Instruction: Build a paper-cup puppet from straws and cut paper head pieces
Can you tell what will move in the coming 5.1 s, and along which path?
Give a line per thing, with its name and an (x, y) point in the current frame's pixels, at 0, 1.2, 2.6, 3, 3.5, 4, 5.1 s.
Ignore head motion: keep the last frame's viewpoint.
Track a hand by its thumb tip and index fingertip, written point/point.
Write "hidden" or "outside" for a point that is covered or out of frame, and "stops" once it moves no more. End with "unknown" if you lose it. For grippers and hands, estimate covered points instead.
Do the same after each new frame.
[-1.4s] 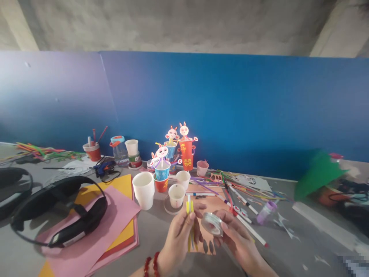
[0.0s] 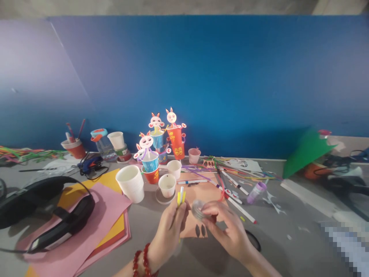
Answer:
bundle of yellow and white straws: (180, 209) (187, 217) (190, 231) (190, 232) (189, 234) (189, 234) (192, 232)
left hand: (187, 202)/(188, 215) (197, 213)/(192, 224) (200, 213)/(203, 228) (200, 214)/(199, 231) (200, 215)/(201, 233) (199, 214)/(200, 232) (202, 224)/(202, 245)
right hand: (206, 219)/(203, 217) (205, 213)/(204, 212) (207, 211)/(208, 220) (204, 212)/(206, 219) (202, 210)/(203, 217) (199, 211)/(200, 216) (198, 219)/(203, 221)

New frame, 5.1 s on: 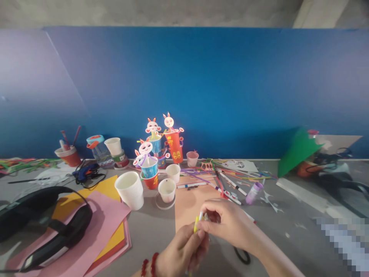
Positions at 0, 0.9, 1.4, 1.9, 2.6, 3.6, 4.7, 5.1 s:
bundle of yellow and white straws: (195, 237) (197, 231) (195, 239) (199, 237) (193, 247) (193, 227) (184, 215) (191, 222)
roll of clear tape: hidden hidden hidden hidden (213, 235) (211, 228) (191, 212) (191, 229)
left hand: (204, 228)/(205, 250) (204, 229)/(206, 252) (206, 225)/(206, 248) (208, 231)/(207, 254) (206, 230)/(207, 250) (198, 229)/(200, 215) (187, 208)/(191, 202) (194, 222)/(201, 218)
right hand: (200, 223)/(205, 225) (198, 221)/(206, 227) (204, 221)/(200, 225) (205, 228)/(205, 229) (202, 218)/(210, 223) (202, 205)/(209, 216) (192, 223)/(195, 219) (207, 213)/(206, 211)

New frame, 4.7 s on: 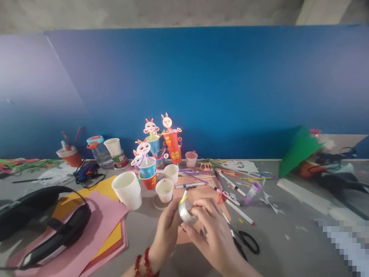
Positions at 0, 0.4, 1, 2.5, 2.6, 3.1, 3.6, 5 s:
bundle of yellow and white straws: (181, 215) (187, 223) (200, 242) outside outside outside stops
roll of clear tape: (187, 213) (186, 230) (198, 240) (191, 263) (191, 266) (181, 273) (182, 266) (184, 261)
left hand: (183, 209)/(188, 203) (189, 223)/(197, 219) (205, 236)/(205, 242) (172, 265)/(187, 260) (170, 267)/(186, 260) (172, 276)/(179, 275) outside (173, 261)/(182, 257)
right hand: (188, 224)/(191, 220) (202, 213)/(201, 212) (197, 214)/(202, 222) (204, 276)/(191, 267) outside/(190, 269) (193, 274)/(177, 273) (192, 259)/(176, 257) (190, 261)/(183, 263)

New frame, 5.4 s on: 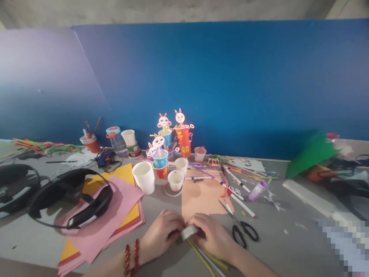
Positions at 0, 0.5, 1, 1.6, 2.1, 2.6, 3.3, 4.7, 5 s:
bundle of yellow and white straws: (202, 252) (201, 252) (207, 261) (209, 263) (207, 258) (207, 257) (206, 257) (204, 264) (204, 265)
roll of clear tape: (190, 231) (189, 230) (189, 230) (189, 233) (192, 226) stops
left hand: (182, 233)/(187, 237) (176, 240)/(182, 233) outside/(196, 246) outside/(196, 244) outside/(195, 246) outside/(196, 246) outside/(196, 242) outside/(192, 238) outside/(196, 238)
right hand: (195, 237)/(189, 233) (196, 237)/(192, 234) (196, 236)/(194, 235) (195, 236)/(193, 235) (197, 229)/(195, 228) (200, 224)/(197, 224) (202, 227)/(200, 227) stops

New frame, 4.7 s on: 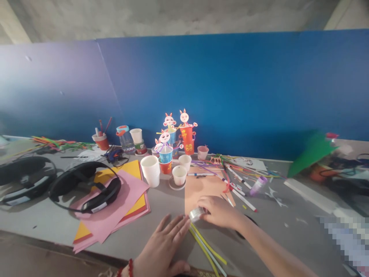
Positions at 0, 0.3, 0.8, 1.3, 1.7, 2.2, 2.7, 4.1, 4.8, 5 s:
bundle of yellow and white straws: (205, 246) (205, 248) (190, 233) (192, 202) (195, 210) (198, 211) (203, 200) (201, 220) (207, 209) (205, 212)
roll of clear tape: (197, 214) (196, 214) (199, 205) (206, 206) (210, 199) (214, 197) (211, 197) (216, 194) (223, 198) (223, 199)
left hand: (191, 273)/(194, 223) (193, 266)/(197, 223) (185, 211)/(186, 206) (197, 199)/(196, 201) (201, 194)/(200, 195) (204, 196)/(204, 197) (200, 200)/(204, 198) (207, 208)/(206, 207) (205, 206)/(209, 201) (204, 203)/(209, 203)
right hand: (204, 215)/(201, 217) (204, 216)/(201, 217) (202, 206)/(200, 209) (206, 210)/(205, 203) (213, 204)/(214, 208) (215, 203)/(218, 207) (213, 208)/(217, 212) (216, 203)/(217, 208) (216, 201)/(221, 207) (215, 201)/(221, 207)

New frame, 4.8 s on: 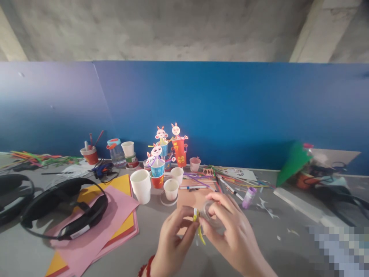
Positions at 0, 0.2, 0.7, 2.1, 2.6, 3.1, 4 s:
bundle of yellow and white straws: (198, 227) (196, 230) (192, 232) (196, 237) (198, 235) (201, 235) (208, 234)
roll of clear tape: (213, 213) (214, 215) (214, 215) (205, 210) (206, 209) (208, 211) (210, 211)
black-handled scissors: (235, 237) (235, 237) (235, 237) (235, 237) (235, 237) (235, 230) (237, 213)
left hand: (196, 223)/(200, 218) (195, 220)/(200, 220) (195, 218)/(198, 221) (200, 215)/(198, 215) (200, 212)/(198, 216) (199, 211)/(197, 215) (209, 225)/(205, 229)
right hand: (206, 217)/(211, 223) (206, 217)/(212, 223) (204, 218)/(212, 223) (203, 214)/(209, 221) (215, 209)/(210, 207) (240, 243)/(243, 241) (225, 221)/(224, 221)

